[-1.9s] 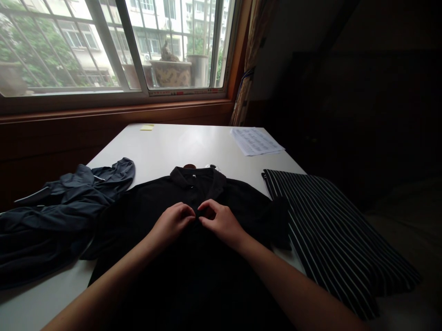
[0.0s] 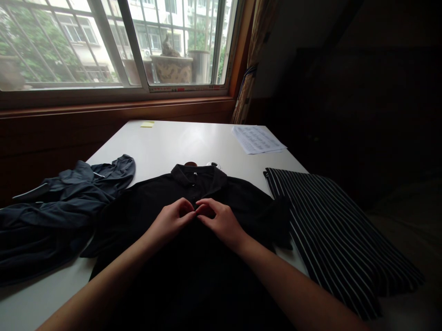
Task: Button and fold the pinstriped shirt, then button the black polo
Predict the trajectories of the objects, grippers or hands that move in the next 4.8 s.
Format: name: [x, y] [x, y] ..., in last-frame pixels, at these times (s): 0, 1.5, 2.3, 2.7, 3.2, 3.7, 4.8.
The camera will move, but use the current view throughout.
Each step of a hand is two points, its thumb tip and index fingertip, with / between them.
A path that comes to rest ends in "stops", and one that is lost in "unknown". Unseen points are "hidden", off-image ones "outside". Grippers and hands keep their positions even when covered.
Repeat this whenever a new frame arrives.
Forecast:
right hand: [200, 217]/[195, 204] [200, 217]/[196, 214] [199, 217]/[198, 212] [200, 217]/[199, 213] [200, 217]/[196, 215] stops

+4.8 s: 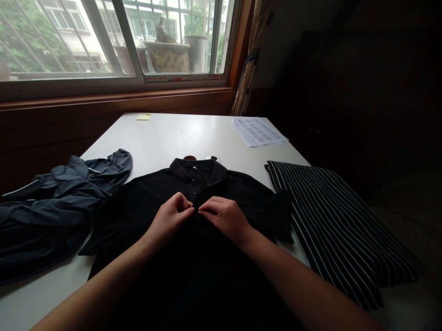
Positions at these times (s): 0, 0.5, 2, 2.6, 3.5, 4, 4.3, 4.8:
left hand: [196, 208]/[187, 210] [196, 208]/[182, 210] [195, 210]/[191, 210] [194, 211]/[188, 212] [194, 211]/[188, 211] [194, 212]/[189, 211] [191, 211]/[191, 213] [194, 212]/[197, 212]

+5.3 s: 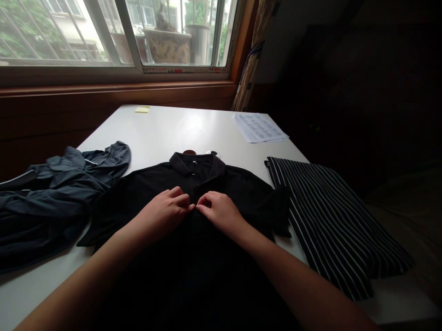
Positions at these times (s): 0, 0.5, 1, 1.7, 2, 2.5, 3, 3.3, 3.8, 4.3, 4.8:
black polo shirt: [192, 240] [193, 240] [192, 240] [192, 239] [192, 240] [192, 239] [192, 239] [192, 239] [192, 238] [194, 236] [195, 231]
left hand: [188, 212]/[192, 212] [186, 214]/[195, 210] [186, 208]/[196, 208] [189, 209]/[200, 205] [191, 210]/[200, 205] [192, 210]/[199, 207] [192, 212]/[198, 207] [191, 211]/[199, 208] [192, 212]/[200, 208] [192, 211]/[199, 209] [184, 196]/[189, 188]
right hand: [199, 206]/[198, 207] [202, 202]/[201, 203] [208, 198]/[205, 197] [209, 199]/[205, 199] [208, 199]/[204, 199] [209, 199]/[205, 199] [208, 200]/[204, 199] [208, 199]/[205, 199] [212, 196]/[199, 180] [212, 194]/[203, 191] [211, 192]/[206, 192]

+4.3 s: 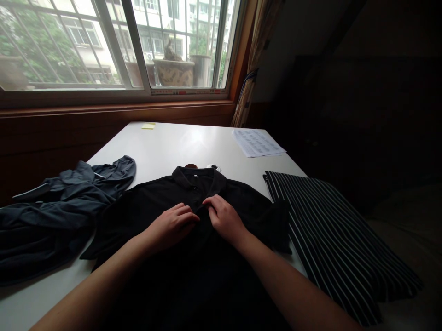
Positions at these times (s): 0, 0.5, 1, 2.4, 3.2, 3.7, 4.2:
left hand: [193, 224]/[200, 222] [185, 209]/[190, 201] [188, 212]/[192, 196] [193, 213]/[198, 212] stops
right hand: [212, 208]/[203, 204] [211, 206]/[206, 206] [211, 208]/[205, 207] [208, 211]/[206, 204] [205, 216]/[203, 202] stops

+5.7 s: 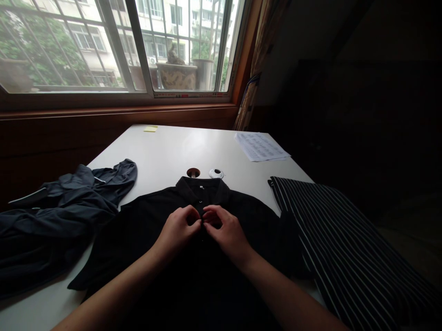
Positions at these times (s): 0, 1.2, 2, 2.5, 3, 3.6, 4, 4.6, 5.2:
right hand: [208, 224]/[203, 210] [212, 223]/[206, 215] [209, 223]/[209, 222] [210, 226]/[209, 218] [209, 225]/[209, 218] [209, 224]/[208, 218] [210, 223]/[206, 216] [208, 222]/[207, 209] [207, 221]/[204, 220]

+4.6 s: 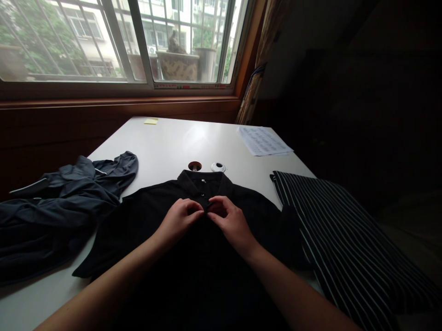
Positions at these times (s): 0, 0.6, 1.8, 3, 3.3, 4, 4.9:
right hand: [210, 214]/[209, 202] [209, 214]/[206, 213] stops

